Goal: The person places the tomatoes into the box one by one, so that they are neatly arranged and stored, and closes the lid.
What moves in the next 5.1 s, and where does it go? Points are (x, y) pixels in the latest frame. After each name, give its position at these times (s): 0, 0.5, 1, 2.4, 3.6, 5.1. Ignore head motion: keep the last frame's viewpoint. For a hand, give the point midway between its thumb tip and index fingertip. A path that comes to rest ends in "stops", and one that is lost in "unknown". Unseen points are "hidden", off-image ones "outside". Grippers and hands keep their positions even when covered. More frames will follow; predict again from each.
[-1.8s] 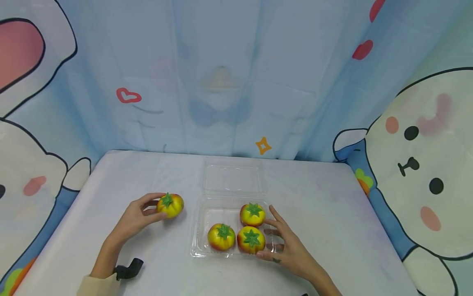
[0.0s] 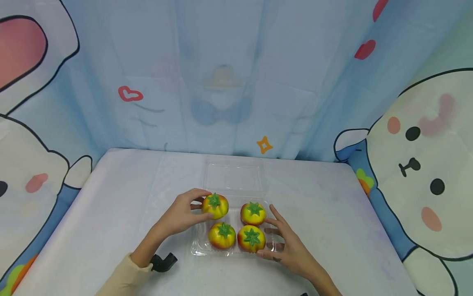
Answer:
left hand: (228, 203) (234, 205) (236, 206) (233, 209) (233, 234) (217, 169)

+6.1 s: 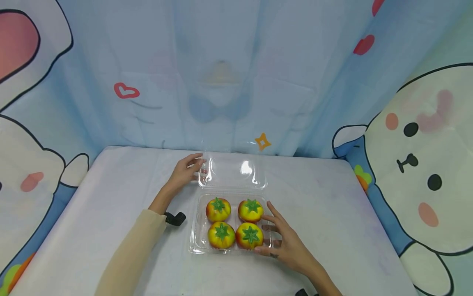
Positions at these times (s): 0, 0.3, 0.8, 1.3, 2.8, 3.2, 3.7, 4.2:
clear plastic clamshell box: (232, 202) (232, 202) (234, 215) (234, 220) stops
left hand: (217, 158) (218, 156) (215, 183) (208, 220) (210, 247) stops
right hand: (267, 228) (268, 228) (268, 227) (268, 229) (282, 226) (285, 244) (286, 248) (285, 249)

